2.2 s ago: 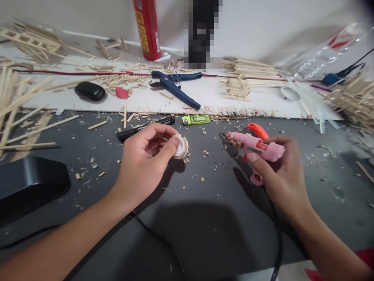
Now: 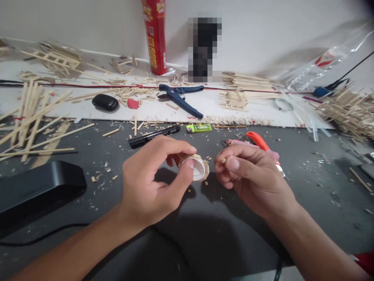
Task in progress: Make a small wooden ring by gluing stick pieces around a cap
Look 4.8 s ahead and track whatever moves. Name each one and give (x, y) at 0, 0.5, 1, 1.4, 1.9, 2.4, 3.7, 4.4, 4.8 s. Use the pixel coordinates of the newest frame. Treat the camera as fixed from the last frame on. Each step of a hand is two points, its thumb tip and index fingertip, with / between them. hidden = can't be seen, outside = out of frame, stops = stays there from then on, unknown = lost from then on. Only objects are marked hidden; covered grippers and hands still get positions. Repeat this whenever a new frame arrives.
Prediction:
white bottle cap: (196, 169) (204, 177) (203, 175) (204, 175) (204, 175) (205, 175) (205, 173) (199, 166) (199, 167)
wooden ring of glued stick pieces: (198, 169) (202, 173) (202, 172) (202, 172) (203, 171) (203, 172) (206, 171) (200, 167) (199, 169)
tiny wooden stick piece: (223, 160) (212, 166) (208, 167) (208, 166) (208, 166) (208, 166) hidden hidden hidden
left hand: (191, 160)/(196, 155) (199, 169)/(205, 167) (201, 169)/(205, 166) (201, 169)/(206, 168) (200, 166)/(207, 168) (204, 164)/(208, 167) (204, 162)/(208, 163) (192, 160)/(207, 155) (194, 160)/(208, 157)
right hand: (221, 158)/(221, 163) (211, 167)/(214, 170) (207, 169)/(212, 171) (208, 166)/(212, 171) (207, 170)/(212, 170) (207, 167)/(211, 170) (209, 174)/(209, 168) (210, 171)/(209, 172) (217, 170)/(208, 180)

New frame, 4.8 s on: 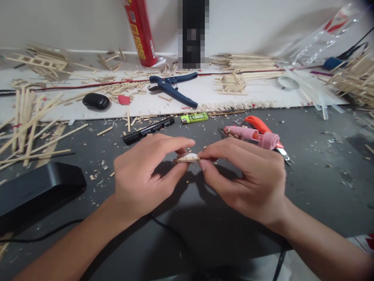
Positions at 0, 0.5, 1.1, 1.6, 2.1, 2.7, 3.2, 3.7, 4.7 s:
white bottle cap: (188, 157) (190, 163) (188, 161) (186, 158) (181, 148) (190, 158) (191, 159) (193, 167) (193, 155)
wooden ring of glued stick pieces: (188, 159) (190, 165) (188, 163) (188, 156) (180, 142) (190, 153) (189, 152) (194, 162) (194, 154)
curved wooden ring segment: hidden hidden hidden hidden (195, 175) (167, 196) stops
left hand: (184, 150)/(196, 146) (186, 157)/(197, 148) (182, 160)/(193, 140) (184, 155)/(194, 132) (186, 144)/(178, 128) (202, 160)/(194, 150) (198, 157)/(190, 148) (203, 170)/(199, 156) (190, 149)/(184, 140)
right hand: (208, 158)/(197, 169) (209, 162)/(202, 174) (206, 160)/(206, 181) (206, 161)/(202, 174) (202, 176)/(205, 184) (193, 162)/(197, 170) (190, 172)/(187, 158) (188, 186)/(187, 163) (193, 166)/(198, 144)

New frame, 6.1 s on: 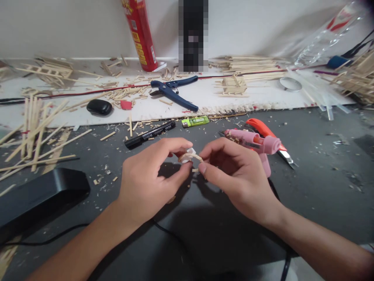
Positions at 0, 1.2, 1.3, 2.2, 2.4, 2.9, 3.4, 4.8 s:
white bottle cap: (189, 156) (175, 162) (173, 161) hidden hidden hidden hidden (172, 167)
wooden ring of glued stick pieces: (192, 158) (186, 169) (184, 169) (195, 184) (201, 184) (193, 165) (199, 168) (164, 145)
left hand: (184, 158)/(191, 149) (184, 161)/(178, 167) (184, 163)/(177, 167) (182, 149)/(185, 152) (196, 166)/(197, 168) (201, 172)/(187, 158) (203, 191)/(197, 166) (172, 135)/(168, 132)
right hand: (197, 165)/(201, 162) (176, 167)/(180, 165) (179, 166)/(182, 167) (194, 171)/(193, 170) (194, 170)/(193, 165) (213, 160)/(207, 157) (195, 168)/(199, 172) (195, 177)/(200, 185)

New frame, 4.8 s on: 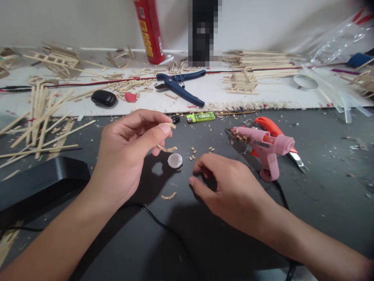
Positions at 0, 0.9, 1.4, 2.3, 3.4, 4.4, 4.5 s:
wooden ring of glued stick pieces: (167, 137) (168, 141) (182, 153) (185, 157) (188, 158) (191, 161) (191, 161)
curved wooden ring segment: (169, 197) (193, 193) (210, 151) (217, 161) (205, 162) (206, 166) (206, 166)
left hand: (176, 127)/(172, 123) (176, 129)/(171, 126) (190, 140)/(188, 137) (193, 144)/(192, 141) (198, 149)/(197, 142) (204, 157)/(202, 145) (204, 158)/(200, 146)
right hand: (198, 174)/(202, 182) (192, 196)/(202, 191) (203, 157)/(208, 157) (209, 162)/(212, 157) (205, 163)/(215, 153) (204, 168)/(213, 158) (203, 168)/(214, 158)

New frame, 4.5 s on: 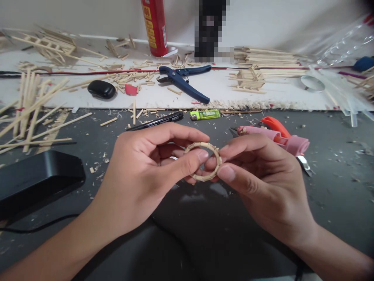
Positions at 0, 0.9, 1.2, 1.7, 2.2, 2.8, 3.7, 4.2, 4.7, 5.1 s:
pink hot glue gun: (276, 139) (276, 139) (276, 139) (272, 142) (277, 164) (272, 168) (271, 169) (274, 162) (278, 154) (282, 147)
wooden ring of glued stick pieces: (201, 161) (189, 138) (186, 130) (194, 139) (199, 145) (204, 147) (204, 148) (205, 149) (198, 142) (192, 133)
curved wooden ring segment: (217, 166) (219, 148) (215, 167) (211, 193) stops
left hand: (213, 158)/(211, 143) (205, 150)/(200, 121) (203, 141)/(193, 111) (203, 153)/(203, 124) (204, 155)/(204, 135) (207, 157)/(210, 141) (208, 155)/(209, 141) (209, 155)/(209, 142) (205, 151)/(204, 136) (201, 144)/(196, 128)
right hand: (215, 169)/(231, 158) (216, 154)/(223, 151) (219, 199)/(212, 211) (257, 158)/(261, 162) (250, 175)/(246, 174) (257, 180)/(256, 191) (258, 179)/(261, 188) unknown

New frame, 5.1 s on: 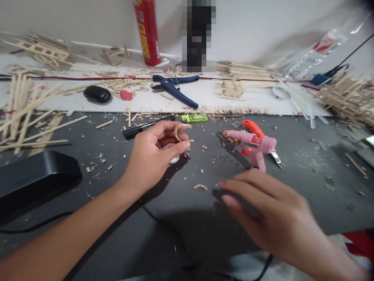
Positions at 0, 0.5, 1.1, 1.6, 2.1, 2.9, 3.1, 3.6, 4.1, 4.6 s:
wooden ring of glued stick pieces: (182, 133) (180, 131) (181, 131) (195, 148) stops
curved wooden ring segment: (200, 186) (209, 187) (212, 144) (215, 147) (211, 151) stops
left hand: (191, 143)/(186, 130) (192, 142)/(185, 126) (193, 144)/(186, 124) (200, 161)/(204, 139) (203, 162)/(203, 141) (203, 161)/(203, 140) (204, 165)/(203, 140) (203, 162)/(202, 139) (203, 164)/(202, 138) (200, 161)/(200, 134)
right hand: (232, 195)/(222, 191) (199, 189)/(200, 194) (211, 143)/(215, 140) (215, 141)/(220, 143) (211, 144)/(216, 148) (211, 146)/(215, 147) (207, 149)/(216, 148) (204, 154)/(214, 147) stops

